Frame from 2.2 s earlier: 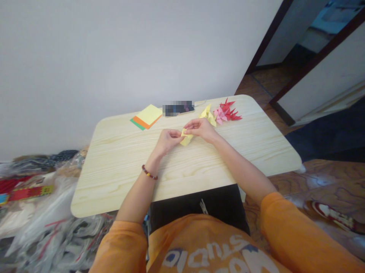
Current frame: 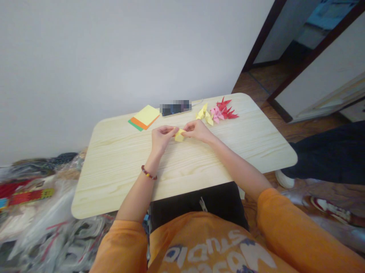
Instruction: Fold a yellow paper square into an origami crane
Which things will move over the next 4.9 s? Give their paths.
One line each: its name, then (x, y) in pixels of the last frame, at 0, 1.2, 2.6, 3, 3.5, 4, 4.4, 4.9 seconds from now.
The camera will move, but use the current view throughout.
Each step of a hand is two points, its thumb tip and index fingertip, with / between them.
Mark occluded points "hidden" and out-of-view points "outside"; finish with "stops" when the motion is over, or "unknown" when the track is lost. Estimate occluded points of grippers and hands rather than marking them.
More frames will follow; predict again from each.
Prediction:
left hand: (180, 128)/(177, 129) (181, 130)/(180, 131) (174, 130)/(174, 120) (182, 131)/(180, 123) (183, 131)/(182, 129) (182, 132)/(182, 133) (187, 139)/(185, 134) (185, 136)/(186, 132)
right hand: (181, 134)/(183, 134) (180, 133)/(183, 135) (180, 130)/(178, 125) (182, 127)/(180, 127) stops

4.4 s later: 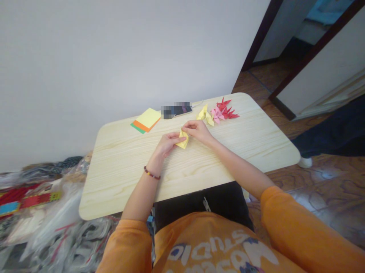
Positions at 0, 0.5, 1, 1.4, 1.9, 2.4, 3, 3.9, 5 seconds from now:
left hand: (188, 139)/(186, 135) (187, 137)/(187, 133) (186, 136)/(187, 134) (188, 139)/(188, 137) (187, 138)/(187, 136) (187, 136)/(187, 134) (186, 134)/(185, 134) (187, 136)/(186, 134) (180, 133)/(177, 127)

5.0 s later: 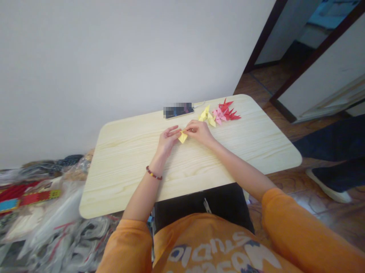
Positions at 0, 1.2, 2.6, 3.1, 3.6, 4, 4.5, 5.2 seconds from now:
partly folded yellow paper crane: (183, 136) (183, 131) (183, 129) (182, 126) (182, 126) (183, 131) stops
left hand: (181, 133)/(179, 127) (183, 132)/(180, 126) (180, 129)/(177, 124) (178, 125)/(178, 125) (180, 127)/(180, 124) (183, 134)/(180, 124) (186, 133)/(184, 127) (184, 130)/(181, 129)
right hand: (183, 132)/(183, 132) (183, 128)/(186, 129) (186, 126)/(185, 127) (187, 123)/(187, 122) (186, 126)/(186, 124) (187, 131)/(186, 123) (187, 129)/(187, 125) (185, 127)/(184, 124)

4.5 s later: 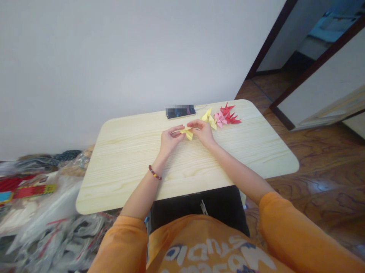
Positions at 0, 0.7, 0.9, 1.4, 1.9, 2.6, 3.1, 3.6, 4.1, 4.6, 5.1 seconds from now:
left hand: (188, 134)/(185, 128) (185, 131)/(182, 130) (181, 129)/(180, 129) (185, 131)/(181, 130) (184, 130)/(181, 128) (190, 136)/(182, 131) stops

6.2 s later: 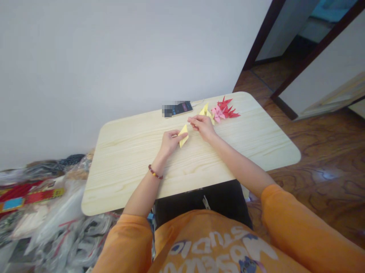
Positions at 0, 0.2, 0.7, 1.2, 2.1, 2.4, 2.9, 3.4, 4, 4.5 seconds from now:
partly folded yellow paper crane: (184, 135) (182, 135) (180, 132) (178, 131) (172, 129) (173, 129) (180, 128) stops
left hand: (188, 134)/(185, 138) (186, 132)/(184, 135) (182, 129)/(180, 131) (180, 127)/(178, 129) (170, 123)/(165, 128) (173, 124)/(169, 125) (182, 128)/(174, 119) (182, 128)/(178, 124) (179, 128)/(177, 125) (180, 129)/(181, 129)
right hand: (187, 117)/(189, 123) (181, 123)/(185, 128) (180, 126)/(185, 130) (179, 126)/(185, 129) (179, 135)/(182, 133) (181, 127)/(183, 125) (182, 126)/(184, 125) (185, 124)/(184, 125) (184, 126)/(184, 127) (182, 122)/(184, 121)

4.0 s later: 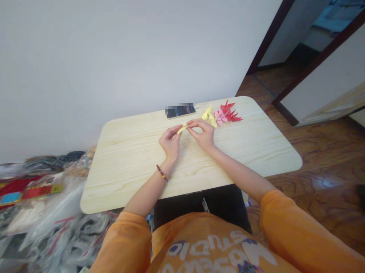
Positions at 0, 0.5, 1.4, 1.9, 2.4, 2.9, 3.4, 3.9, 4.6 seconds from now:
left hand: (182, 129)/(180, 126) (183, 130)/(184, 130) (185, 129)/(176, 120) (180, 128)/(177, 123) (185, 130)/(179, 125) (186, 131)/(181, 128) stops
right hand: (187, 127)/(188, 129) (186, 124)/(187, 122) (187, 126)/(185, 120) (185, 132)/(182, 131) (184, 128)/(188, 127) (185, 128)/(188, 128) (186, 128)/(188, 128) (187, 130)/(184, 132) (184, 129)/(184, 130)

